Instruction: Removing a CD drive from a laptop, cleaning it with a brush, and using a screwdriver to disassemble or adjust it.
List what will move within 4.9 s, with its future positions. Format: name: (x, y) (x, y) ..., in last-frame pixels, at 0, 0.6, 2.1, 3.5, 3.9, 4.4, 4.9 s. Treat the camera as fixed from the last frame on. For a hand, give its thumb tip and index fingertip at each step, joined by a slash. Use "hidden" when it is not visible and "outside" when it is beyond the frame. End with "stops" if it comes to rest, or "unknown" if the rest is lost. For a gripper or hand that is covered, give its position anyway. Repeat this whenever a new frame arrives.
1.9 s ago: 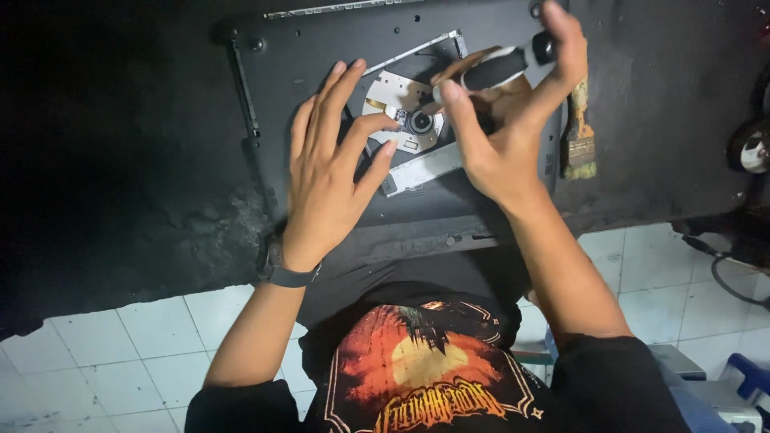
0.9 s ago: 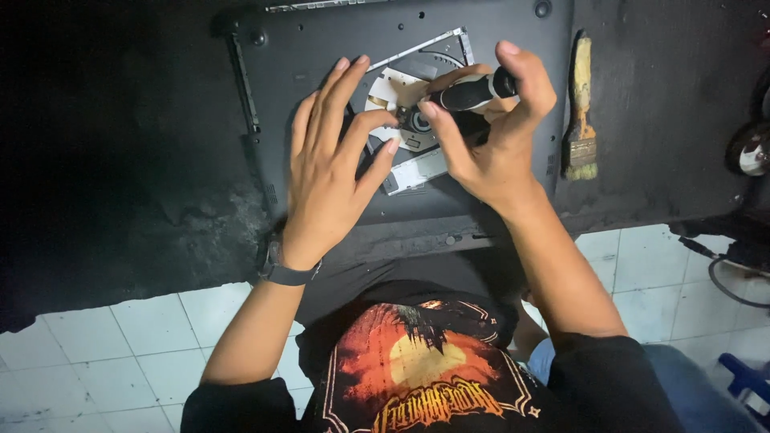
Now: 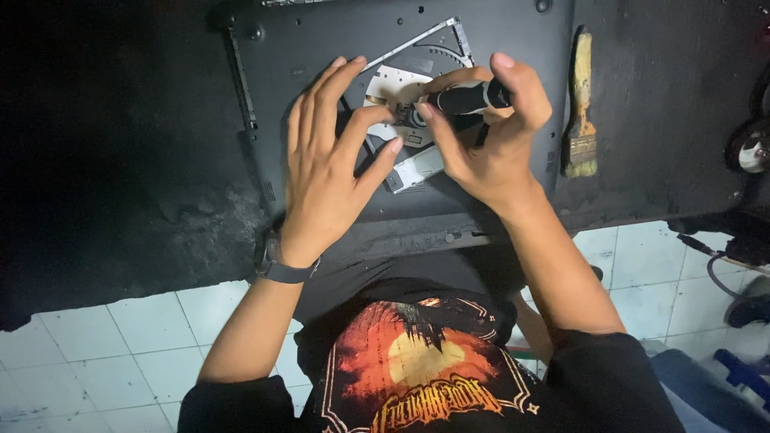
black and white screwdriver: (458, 100) (461, 99) (453, 116) stops
right hand: (428, 103)/(492, 75) (430, 101)/(502, 70) (423, 108)/(482, 101) (418, 116)/(474, 109) (423, 110)/(481, 109) (424, 110)/(488, 107) (422, 108)/(483, 103)

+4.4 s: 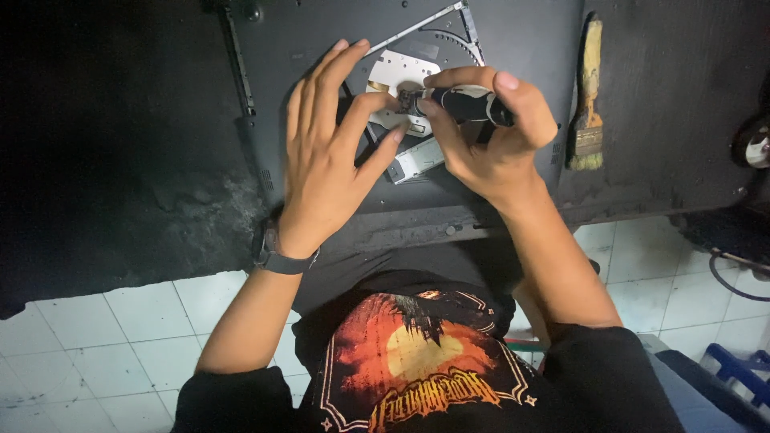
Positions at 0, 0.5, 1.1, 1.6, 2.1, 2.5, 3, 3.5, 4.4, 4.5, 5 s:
black and white screwdriver: (462, 105) (459, 105) (457, 104) (471, 88) (474, 81) (469, 85) (470, 83) (475, 81) (537, 40) stops
left hand: (398, 121)/(391, 104) (399, 122)/(392, 105) (399, 123)/(394, 104) (401, 122)/(393, 105) (400, 124)/(395, 107) (399, 123)/(394, 106) (400, 124)/(395, 107) (401, 122)/(395, 105) (404, 122)/(409, 103) (404, 122)/(411, 103) (403, 121)/(409, 92)
right hand: (430, 97)/(500, 93) (428, 95)/(494, 89) (420, 99)/(486, 86) (439, 87)/(514, 59) (440, 82)/(515, 52) (440, 87)/(511, 60) (436, 85)/(512, 52) (442, 83)/(520, 49) (491, 41)/(612, 4) (487, 41)/(611, 6) (483, 39)/(604, 4)

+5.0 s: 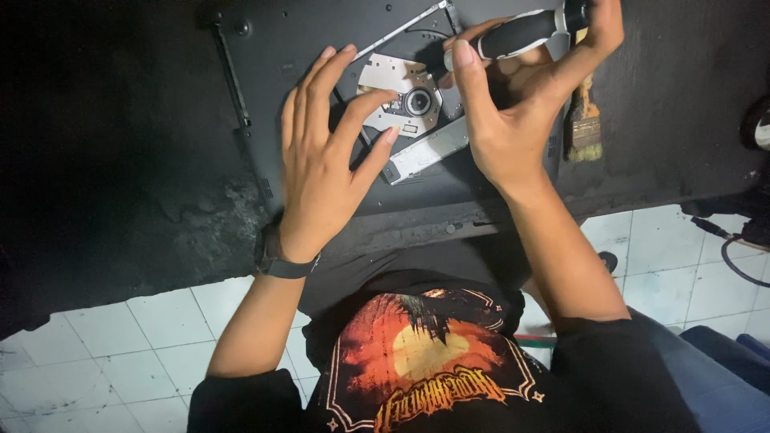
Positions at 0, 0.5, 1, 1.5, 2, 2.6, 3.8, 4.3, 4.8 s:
black and white screwdriver: (510, 37) (680, 31) (538, 86) (508, 54) (506, 61) (517, 89) (509, 94) stops
laptop CD drive: (407, 95) (405, 97) (411, 113) (410, 102) stops
left hand: (391, 124)/(394, 95) (406, 140)/(369, 94) (421, 165)/(399, 83) (425, 160)/(391, 73) (425, 162)/(399, 77) (423, 158)/(420, 100) stops
right hand: (463, 38)/outside (572, 43)/(699, 56) (497, 88)/(621, 47) (470, 65)/(571, 16) (468, 71)/(569, 30) (482, 80)/(518, 79) (473, 87)/(515, 87) stops

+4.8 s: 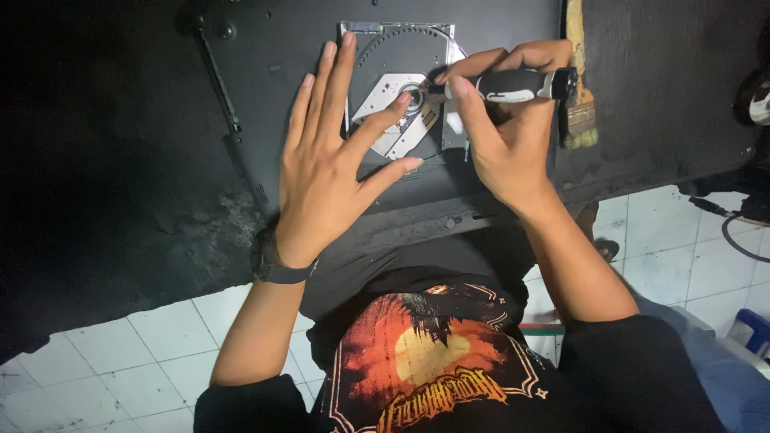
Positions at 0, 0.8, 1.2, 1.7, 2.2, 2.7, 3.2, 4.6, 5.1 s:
black and white screwdriver: (500, 87) (521, 70) (517, 71) (509, 73) (501, 82) (499, 87) (515, 69) (500, 77) (499, 77)
left hand: (420, 153)/(415, 94) (422, 154)/(394, 113) (422, 152)/(410, 89) (421, 154)/(417, 95) (421, 153)/(416, 96) (421, 150)/(415, 91) (421, 150)/(406, 96) (418, 151)/(418, 97) (418, 149)/(419, 95)
right hand: (462, 79)/(505, 76) (481, 68)/(512, 57) (475, 68)/(497, 57) (468, 69)/(512, 61) (462, 79)/(508, 72) (456, 87)/(491, 76) (474, 68)/(508, 62) (463, 74)/(509, 68) (463, 75)/(506, 69)

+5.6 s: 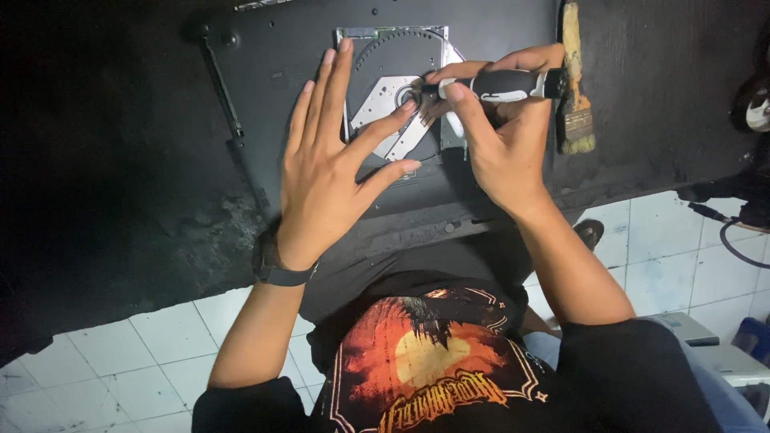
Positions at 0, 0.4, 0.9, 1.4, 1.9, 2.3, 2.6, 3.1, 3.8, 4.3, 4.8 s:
black and white screwdriver: (494, 87) (495, 87) (491, 86) (492, 87) (495, 86) (502, 82) (509, 84) (502, 83) (498, 85) (502, 83) (474, 101)
left hand: (417, 156)/(417, 104) (416, 157)/(416, 105) (417, 156)/(416, 104) (416, 156)/(416, 104) (416, 156)/(416, 102) (417, 157)/(401, 84) (416, 157)/(401, 104) (416, 157)/(413, 104) (416, 158)/(415, 107) (415, 157)/(414, 104) (417, 158)/(399, 86)
right hand: (459, 81)/(498, 79) (460, 82)/(501, 79) (457, 84)/(499, 79) (457, 84)/(501, 79) (461, 82)/(499, 80) (467, 82)/(507, 74) (473, 79)/(508, 70) (463, 80)/(506, 71) (460, 80)/(500, 75) (465, 79)/(506, 74) (432, 100)/(474, 85)

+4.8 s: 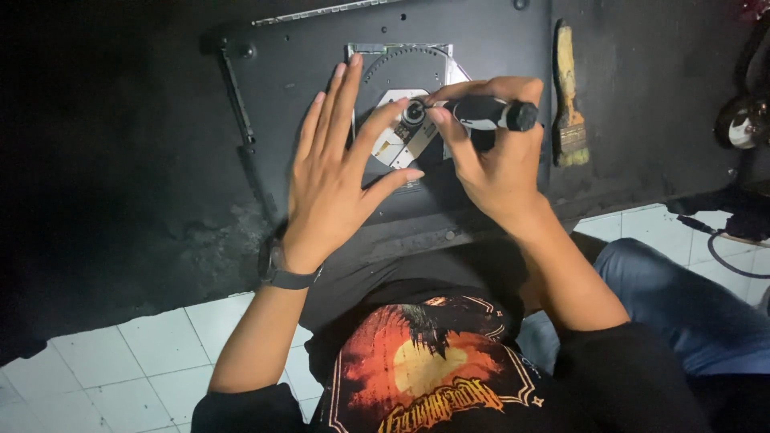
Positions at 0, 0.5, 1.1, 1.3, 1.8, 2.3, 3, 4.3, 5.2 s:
black and white screwdriver: (478, 112) (468, 113) (466, 105) (471, 97) (467, 91) (470, 93) (472, 86) (452, 64) (429, 104)
left hand: (421, 166)/(406, 97) (421, 168)/(393, 94) (421, 166)/(392, 94) (423, 166)/(391, 103) (422, 167)/(389, 108) (421, 166)/(390, 107) (422, 167)/(389, 107) (422, 167)/(383, 96) (425, 166)/(366, 78)
right hand: (438, 110)/(477, 97) (431, 113)/(464, 97) (428, 104)/(459, 85) (432, 97)/(461, 81) (426, 97)/(454, 75) (424, 101)/(455, 80) (427, 90)/(449, 78) (412, 77)/(429, 59) (390, 111)/(407, 89)

